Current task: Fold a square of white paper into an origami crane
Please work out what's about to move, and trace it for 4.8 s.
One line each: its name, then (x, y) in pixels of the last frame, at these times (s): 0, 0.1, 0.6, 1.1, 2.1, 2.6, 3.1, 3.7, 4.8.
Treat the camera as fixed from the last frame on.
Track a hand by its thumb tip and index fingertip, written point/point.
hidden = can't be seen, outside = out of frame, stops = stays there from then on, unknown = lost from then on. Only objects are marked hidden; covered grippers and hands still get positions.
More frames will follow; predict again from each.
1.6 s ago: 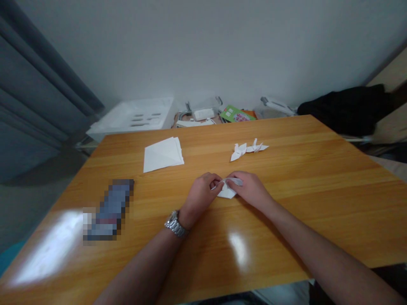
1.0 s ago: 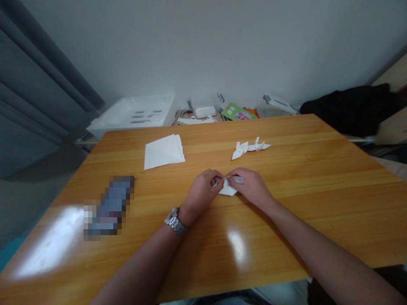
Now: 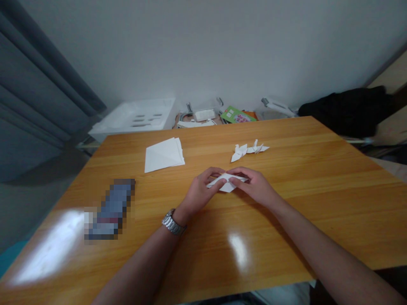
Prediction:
partly folded white origami paper: (227, 181) (226, 182) (225, 183) (227, 185) (227, 190) (226, 192) (225, 193) (223, 194) (220, 196)
left hand: (226, 181)/(224, 174) (224, 178)/(223, 173) (223, 178)/(221, 178) (224, 179)/(223, 181) (227, 182)/(225, 184) stops
right hand: (231, 179)/(227, 175) (230, 181)/(227, 175) (230, 180)/(230, 169) (231, 178)/(231, 169) (231, 176)/(231, 176) (231, 176)/(229, 177) (231, 177)/(229, 175) (230, 178)/(230, 178) (230, 177)/(228, 184)

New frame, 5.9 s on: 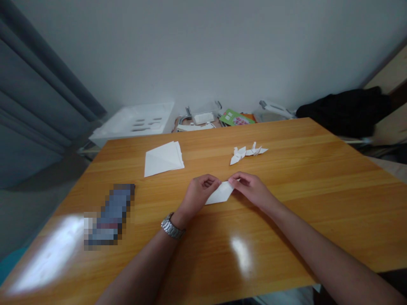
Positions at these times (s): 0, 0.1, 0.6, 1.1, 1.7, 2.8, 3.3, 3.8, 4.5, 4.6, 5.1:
partly folded white origami paper: (221, 192) (222, 195) (225, 187) (228, 185) (227, 188) (226, 189) (221, 185) (218, 184) stops
left hand: (223, 182)/(220, 186) (224, 184)/(222, 188) (222, 182)/(221, 185) (222, 182)/(221, 185) (220, 180)/(219, 183) (221, 189)/(226, 185) (221, 204)/(224, 186) (219, 203)/(221, 184) (216, 203)/(219, 184) (214, 202)/(217, 184) (200, 201)/(200, 184)
right hand: (229, 181)/(229, 185) (227, 184)/(228, 189) (231, 179)/(231, 183) (231, 180)/(230, 183) (229, 182)/(229, 186) (228, 181)/(225, 183) (224, 179)/(220, 176) (221, 193)/(216, 178) (217, 197)/(216, 177) (216, 198)/(216, 177) (215, 200)/(216, 177)

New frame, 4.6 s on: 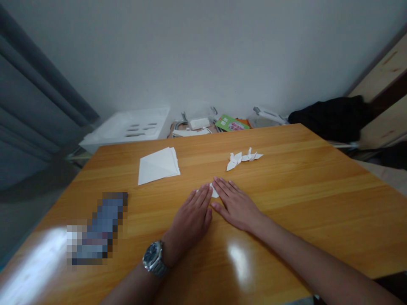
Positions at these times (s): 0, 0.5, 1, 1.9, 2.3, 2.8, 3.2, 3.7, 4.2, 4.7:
left hand: (211, 210)/(214, 191) (197, 209)/(196, 191) (214, 214)/(217, 194) (215, 214)/(219, 196) (212, 210)/(218, 195) (210, 204)/(213, 197) (212, 202)/(214, 197) (212, 200)/(213, 198) (210, 199)/(210, 199) (208, 193)/(209, 196)
right hand: (213, 205)/(213, 183) (212, 207)/(212, 183) (214, 205)/(213, 183) (229, 202)/(228, 182) (220, 190)/(213, 185) (218, 198)/(212, 197) (216, 199)/(212, 197) (217, 200)/(215, 199) (217, 197)/(217, 199) (217, 194)/(217, 196)

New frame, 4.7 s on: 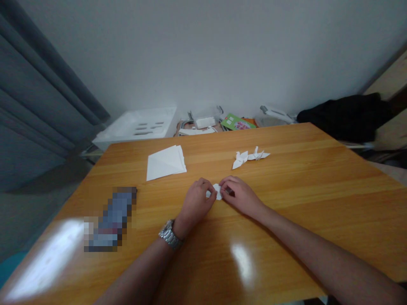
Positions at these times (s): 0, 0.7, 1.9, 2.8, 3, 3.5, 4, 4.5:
left hand: (214, 191)/(214, 194) (214, 192)/(216, 189) (212, 194)/(218, 191) (215, 202)/(220, 191) (215, 203)/(221, 191) (211, 205)/(219, 193) (208, 202)/(212, 191) (218, 208)/(219, 190)
right hand: (222, 191)/(222, 194) (222, 191)/(219, 191) (220, 190)/(219, 183) (229, 199)/(221, 193) (231, 198)/(222, 192) (234, 196)/(227, 195) (232, 195)/(225, 192) (228, 200)/(223, 191)

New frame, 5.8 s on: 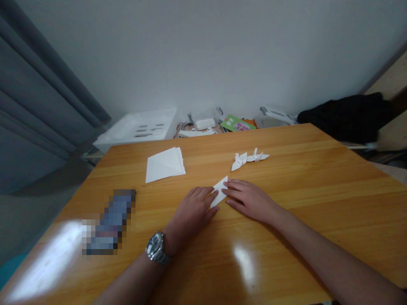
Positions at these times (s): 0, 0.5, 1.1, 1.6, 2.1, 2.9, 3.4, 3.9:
left hand: (217, 208)/(220, 193) (209, 200)/(217, 191) (218, 202)/(220, 195) (220, 200)/(221, 198) (218, 196)/(219, 195) stops
right hand: (228, 201)/(222, 193) (229, 198)/(219, 192) (227, 198)/(221, 197) (226, 199)/(222, 198) (225, 197)/(224, 198) (224, 194)/(224, 196) stops

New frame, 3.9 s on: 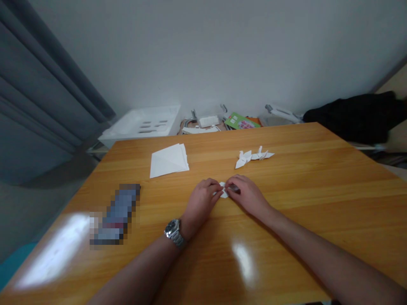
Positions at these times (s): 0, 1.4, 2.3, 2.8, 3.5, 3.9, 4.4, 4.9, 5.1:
left hand: (223, 192)/(224, 191) (222, 202)/(226, 192) (220, 200)/(223, 187) (214, 204)/(220, 190) (212, 202)/(218, 191) (216, 198)/(219, 187) (219, 197)/(222, 190) stops
right hand: (227, 189)/(226, 190) (228, 196)/(224, 191) (236, 195)/(226, 184) (237, 196)/(228, 184) (236, 203)/(229, 184) (236, 198)/(227, 185) (234, 195)/(226, 190) stops

